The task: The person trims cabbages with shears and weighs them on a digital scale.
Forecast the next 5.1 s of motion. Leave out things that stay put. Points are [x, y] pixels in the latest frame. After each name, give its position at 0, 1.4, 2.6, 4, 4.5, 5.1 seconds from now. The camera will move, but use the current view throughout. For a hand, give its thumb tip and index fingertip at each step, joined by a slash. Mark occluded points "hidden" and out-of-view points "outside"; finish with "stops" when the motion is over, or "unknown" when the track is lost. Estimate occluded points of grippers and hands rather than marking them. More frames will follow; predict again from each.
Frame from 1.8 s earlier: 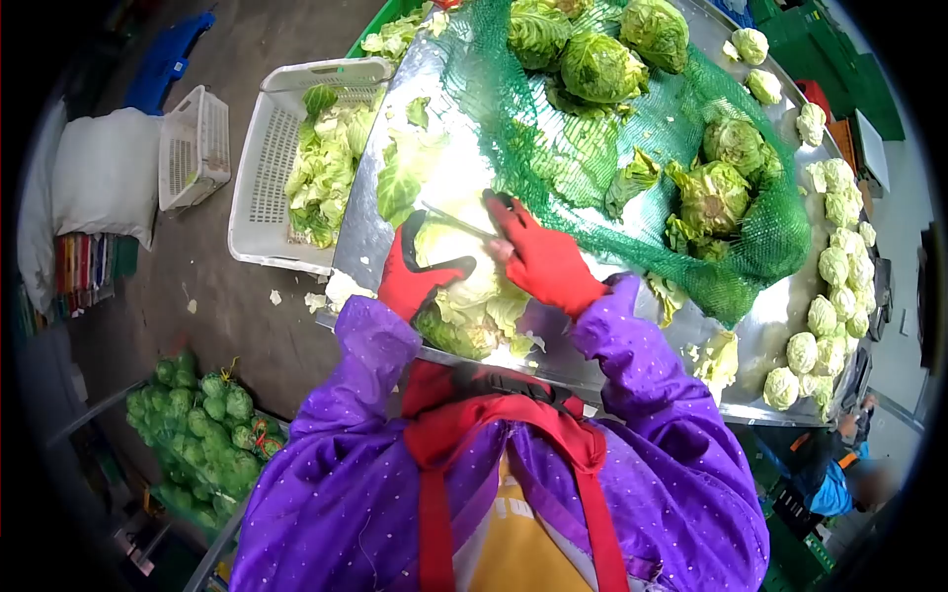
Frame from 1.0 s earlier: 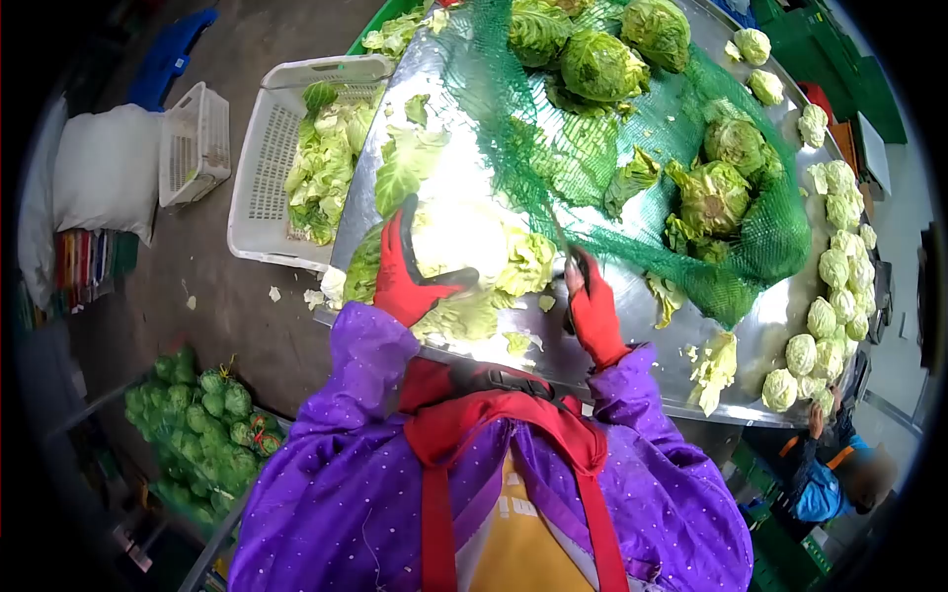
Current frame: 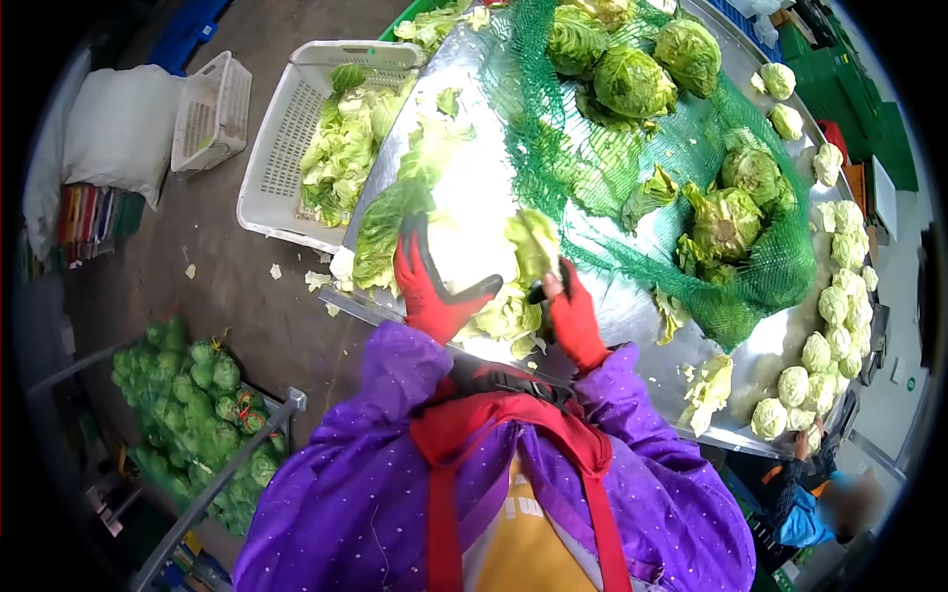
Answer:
pale green cabbage head: [467, 252] [465, 258] [468, 289] [474, 251] [483, 275] [493, 253]
black-handled curved knife: [551, 266] [549, 230] hidden [510, 214] [567, 221] [533, 282]
left hand: [489, 285]/[417, 220] [488, 297]/[417, 232] [484, 332]/[449, 282] [477, 252]/[443, 213] [476, 323]/[455, 257] [507, 293]/[467, 213]
right hand: [548, 278]/[556, 260] [543, 247]/[554, 205] [463, 221]/[487, 185] [499, 234]/[507, 212] [559, 228]/[558, 224] [535, 299]/[553, 263]

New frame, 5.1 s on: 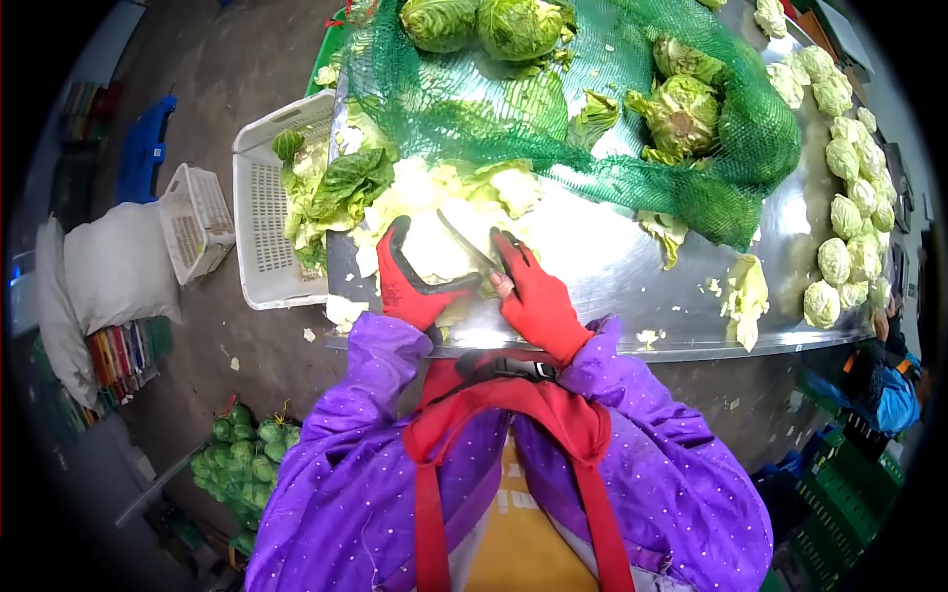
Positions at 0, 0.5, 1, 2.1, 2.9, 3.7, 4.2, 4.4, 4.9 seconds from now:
pale green cabbage head: [441, 249] [445, 245] [442, 268] [431, 254] [448, 253] [397, 275] [386, 293] [394, 300] [348, 317]
black-handled curved knife: [486, 260] [479, 238] [492, 211] [473, 203] [507, 201] [420, 267] [460, 203] [430, 235] [451, 223]
left hand: [472, 280]/[402, 223] [475, 281]/[410, 221] [462, 316]/[399, 253] [445, 298]/[411, 217] [461, 295]/[424, 219] [429, 310]/[363, 252] [408, 335]/[345, 272] [432, 333]/[352, 273] [362, 314]/[345, 281]
right hand: [493, 277]/[500, 234] [484, 248]/[483, 219] [495, 214]/[500, 198] [458, 217]/[462, 213] [505, 198]/[507, 181] [410, 296]/[424, 219] [438, 223]/[445, 204] [401, 263]/[421, 213] [438, 243]/[441, 210]

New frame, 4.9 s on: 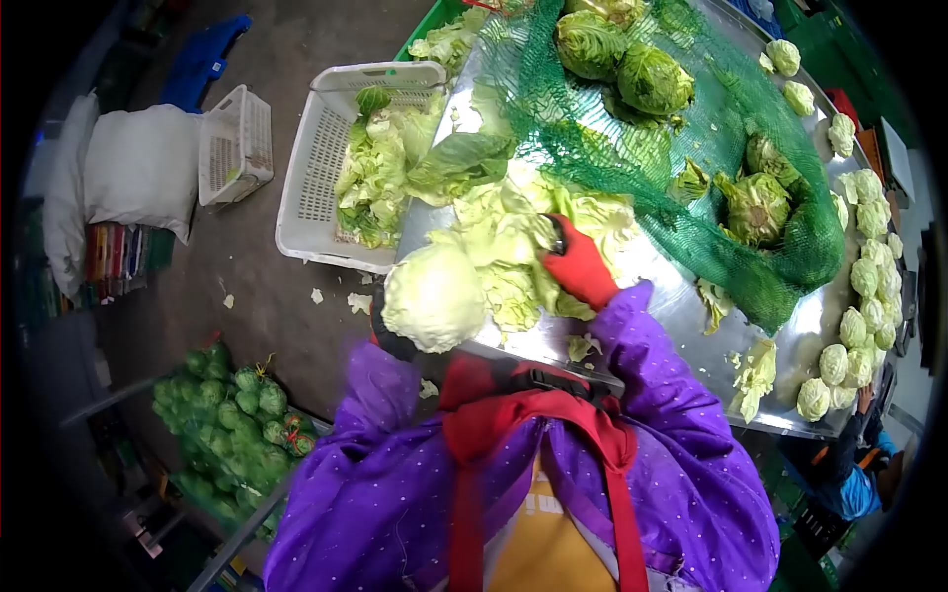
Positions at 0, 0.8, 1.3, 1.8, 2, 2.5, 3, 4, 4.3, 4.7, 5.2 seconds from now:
pale green cabbage head: [434, 296] [504, 262] [509, 271] [531, 268] [538, 268] [539, 268] [518, 259] [774, 363] [801, 355] [807, 337] [807, 366]
black-handled curved knife: [554, 237] [589, 236] [572, 268] [572, 284] [570, 292] [587, 273] [627, 257] [755, 403] [798, 385] [806, 365] [826, 379]
left hand: [451, 298]/[440, 259] [456, 221]/[528, 221] [464, 253]/[480, 221] [541, 295]/[505, 226] [550, 301]/[509, 231] [547, 303]/[511, 231] [467, 233]/[516, 223] [788, 345]/[770, 348] [790, 346]/[775, 332] [799, 341]/[784, 325] [808, 349]/[796, 337]
right hand: [539, 252]/[545, 221] [575, 266]/[572, 213] [577, 263]/[538, 258] [577, 320]/[586, 291] [573, 332]/[584, 306] [587, 293]/[590, 276] [607, 280]/[601, 246] [770, 387]/[761, 373] [797, 382]/[791, 382] [810, 368]/[796, 359] [812, 408]/[823, 359]

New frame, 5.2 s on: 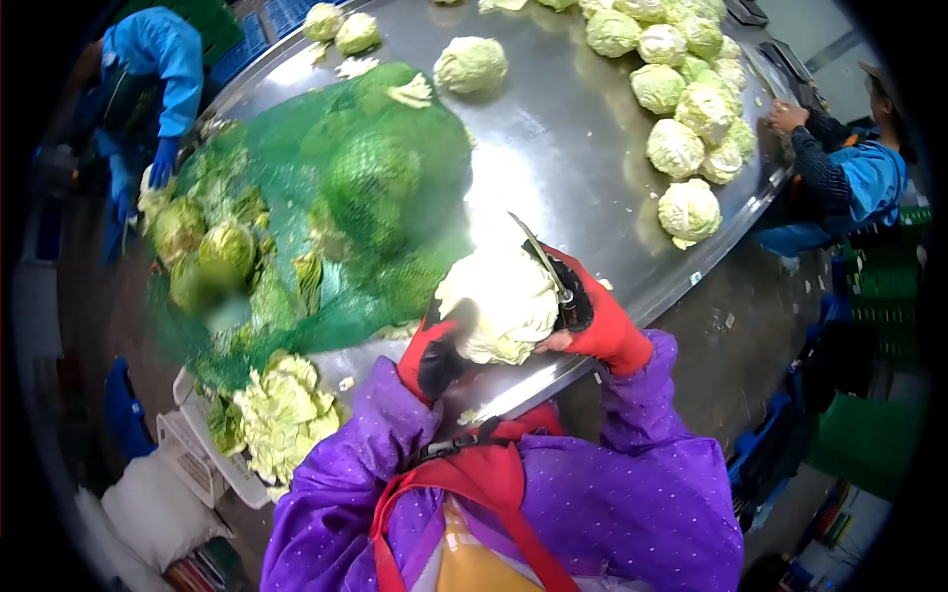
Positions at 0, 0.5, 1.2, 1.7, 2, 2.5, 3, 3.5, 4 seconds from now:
pale green cabbage head: [499, 303] [400, 349] [344, 409] [350, 426] [350, 444] [342, 476] [434, 446] [572, 200] [525, 73]
black-handled curved knife: [554, 274] [496, 349] [384, 392] [386, 394] [446, 350] [374, 399] [481, 345] [664, 335] [532, 290]
left hand: [457, 303]/[479, 275] [420, 375]/[373, 309] [365, 406]/[345, 395] [375, 423]/[327, 405] [351, 447]/[344, 421] [360, 404]/[376, 390] [425, 362]/[459, 356] [552, 193]/[588, 201] [309, 345]/[285, 320]
right hand: [547, 350]/[534, 251] [484, 377]/[488, 309] [395, 401]/[383, 365] [393, 398]/[380, 367] [441, 350]/[434, 322] [363, 427]/[352, 398] [473, 373]/[458, 347] [649, 339]/[640, 333] [512, 312]/[508, 288]

